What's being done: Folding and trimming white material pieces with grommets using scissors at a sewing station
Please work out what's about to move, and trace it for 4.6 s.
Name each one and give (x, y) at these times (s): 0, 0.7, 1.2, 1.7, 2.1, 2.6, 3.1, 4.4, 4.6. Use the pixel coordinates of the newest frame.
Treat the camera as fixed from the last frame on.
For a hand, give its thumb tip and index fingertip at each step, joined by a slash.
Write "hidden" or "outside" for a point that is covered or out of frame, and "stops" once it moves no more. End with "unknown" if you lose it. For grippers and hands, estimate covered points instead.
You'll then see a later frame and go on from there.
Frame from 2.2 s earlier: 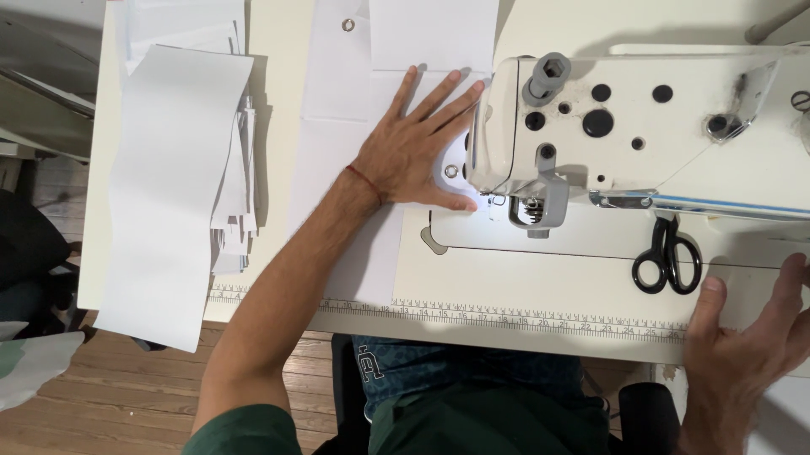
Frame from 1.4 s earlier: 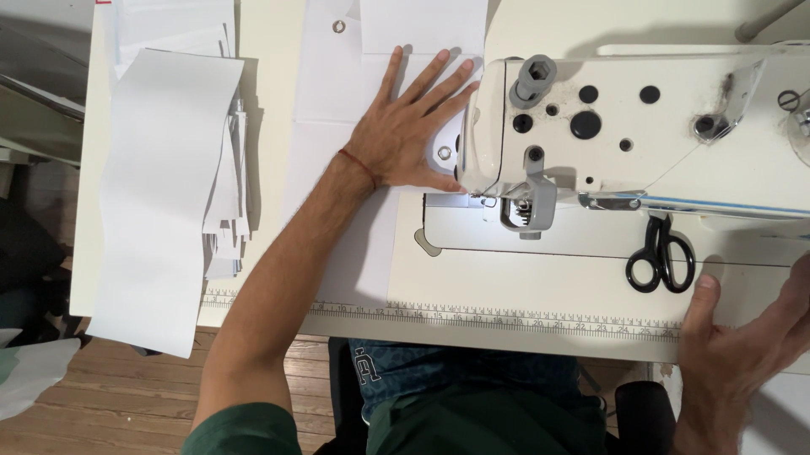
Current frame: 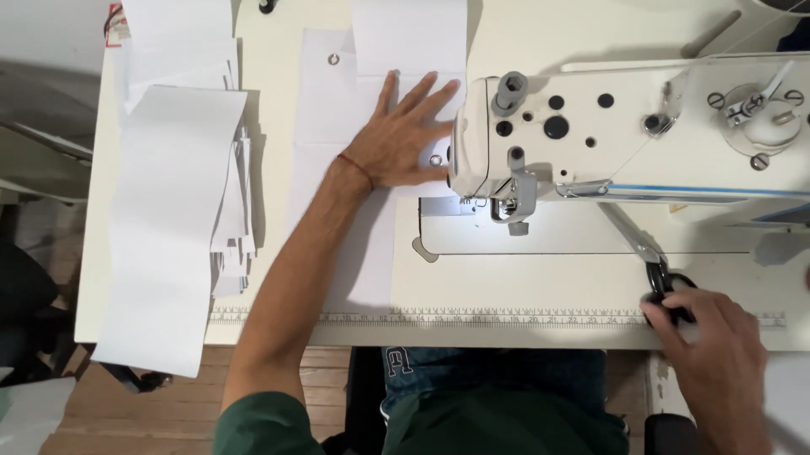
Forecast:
black-handled scissors: (657, 269) (664, 286) (467, 318) (434, 260) (440, 266) (432, 278) (384, 230) (623, 270) (637, 240)
white fabric piece with grommets: (410, 70) (343, 98) (321, 109) (307, 107) (312, 150) (320, 160) (314, 158) (322, 161) (325, 164)
white fabric piece with grommets: (327, 164) (324, 200) (298, 225) (250, 227) stops
left hand: (453, 178)/(449, 139) (402, 148)/(391, 91) (352, 122)/(338, 91) (312, 101)/(316, 102) (346, 148)/(332, 145) (373, 136)/(364, 143) (364, 129)/(364, 137) (355, 202)/(392, 152) (359, 208)/(376, 168)
right hand: (649, 312)/(666, 312) (664, 329)/(704, 300) (492, 343)/(451, 344) (445, 278)/(420, 289) (453, 285)/(427, 295) (452, 293)/(421, 313) (421, 237)/(377, 269) (622, 312)/(627, 271) (617, 273)/(644, 240)

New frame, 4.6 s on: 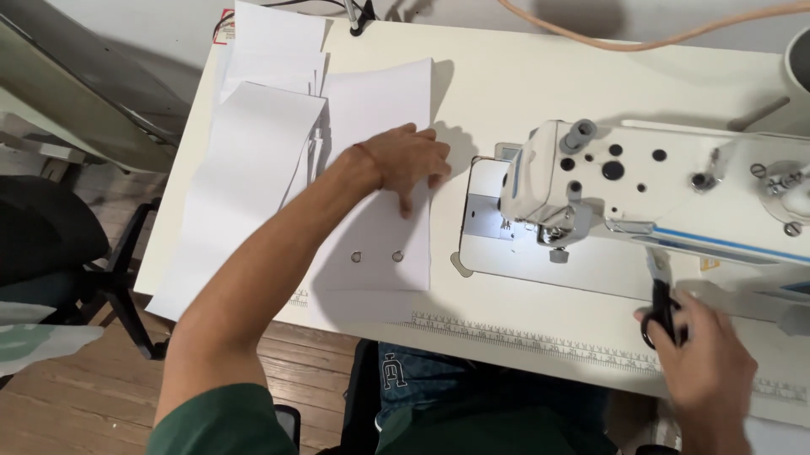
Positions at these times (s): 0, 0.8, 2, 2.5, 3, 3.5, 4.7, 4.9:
white fabric piece with grommets: (380, 177) (475, 386) (442, 327) (442, 337) (446, 321) stops
left hand: (403, 221)/(424, 188) (447, 362)/(438, 333) (479, 349)/(502, 268) (486, 353)/(500, 257) (483, 345)/(499, 249) (483, 342)/(501, 246) (490, 333)/(499, 242) (487, 331)/(497, 236)
right hand: (638, 319)/(667, 292) (570, 364)/(575, 294) (489, 402)/(504, 413) (473, 419)/(470, 415) (485, 365)/(492, 340) (483, 363)/(490, 338) (567, 243)/(568, 230) (607, 266)/(621, 250)

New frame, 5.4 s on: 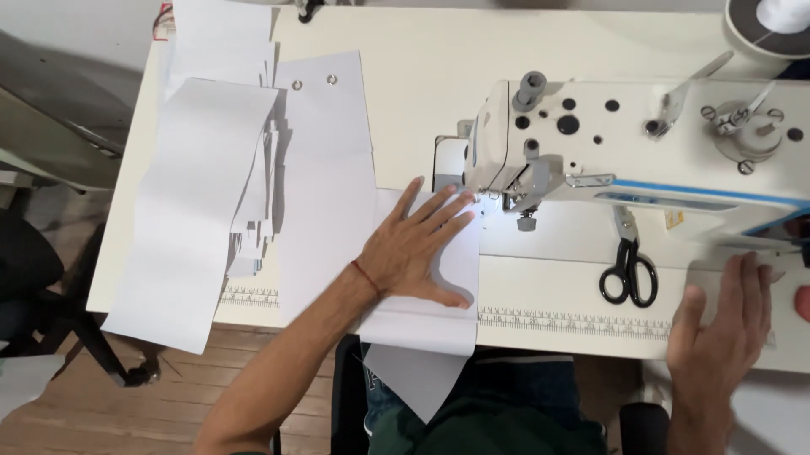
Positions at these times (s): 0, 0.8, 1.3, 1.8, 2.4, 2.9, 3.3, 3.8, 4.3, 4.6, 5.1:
white fabric piece with grommets: (423, 301) (422, 298) (424, 297) (419, 311) (418, 309) (420, 306) (421, 301) (420, 293) (422, 281) (420, 273) (423, 260)
left hand: (468, 307)/(472, 208) (468, 309)/(472, 211) (470, 308)/(474, 208) (468, 313)/(471, 209) (467, 312)/(471, 205) (470, 306)/(470, 200) (469, 301)/(470, 195) (465, 294)/(466, 190) (465, 288)/(462, 184) (465, 282)/(454, 187) (463, 272)/(461, 176)
right hand: (696, 288)/(737, 256) (682, 293)/(748, 270) (456, 385)/(454, 349) (450, 393)/(456, 383) (451, 392)/(458, 385) (453, 385)/(461, 379) (453, 384)/(465, 382) (451, 383)/(475, 370) (453, 379)/(479, 374) (452, 374)/(477, 371) (466, 334)/(483, 311)

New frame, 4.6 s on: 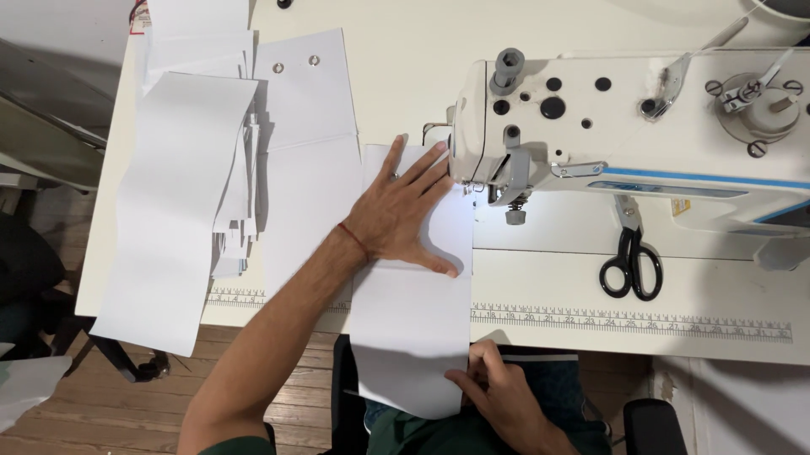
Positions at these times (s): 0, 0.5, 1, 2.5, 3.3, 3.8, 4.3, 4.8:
white fabric piece with grommets: (413, 274) (412, 263) (412, 251) (410, 233) (413, 222) (412, 217) stops
left hand: (457, 284)/(444, 183) (456, 274)/(450, 172) (454, 266)/(446, 162) (459, 230)/(451, 163) (459, 213)/(454, 144) (460, 203)/(442, 149) (452, 198)/(452, 133) (457, 198)/(453, 130)
right hand: (451, 377)/(476, 373) (459, 339)/(476, 315) (442, 323)/(461, 280) (449, 330)/(461, 271) (658, 291)/(712, 262) (666, 285)/(737, 258) (672, 283)/(713, 269) (642, 295)/(661, 273)

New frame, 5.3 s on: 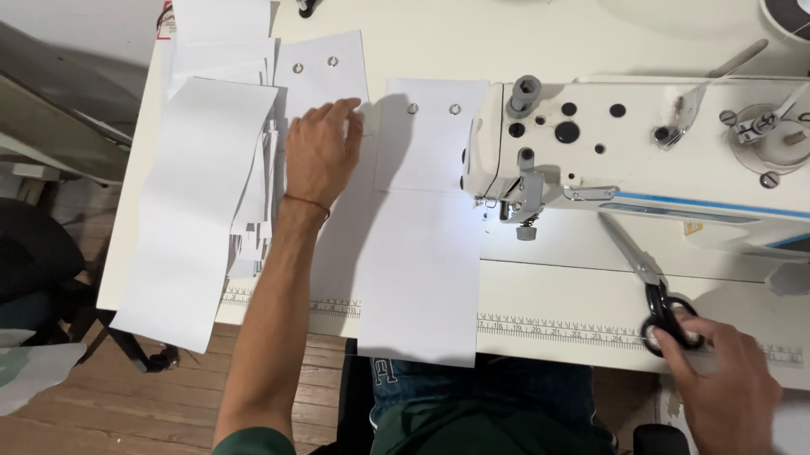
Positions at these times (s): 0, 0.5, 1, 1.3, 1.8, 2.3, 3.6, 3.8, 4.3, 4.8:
black-handled scissors: (654, 286) (659, 286) (657, 289) (658, 290) (547, 336) (412, 276) (494, 350) (516, 338) (621, 280) (606, 272)
white fabric piece with grommets: (424, 215) (424, 217) (428, 222) (425, 212) (319, 207) (327, 227) (347, 314) (343, 313) (341, 389) (313, 168)
left hand: (364, 120)/(363, 108) (420, 174)/(383, 117) (423, 177)/(391, 129) (423, 144)/(373, 151) (288, 150)/(250, 182) (292, 184)/(258, 216) (325, 293)/(333, 275) (321, 293)/(333, 271) (319, 365)/(336, 355) (276, 107)/(281, 96)
right hand: (661, 338)/(685, 331) (678, 330)/(704, 306) (672, 329)/(693, 285) (671, 331)/(692, 294) (555, 385)/(534, 351) (431, 292)/(402, 309) (518, 396)/(489, 382) (530, 384)/(505, 371) (620, 328)/(626, 280) (605, 315)/(618, 269)

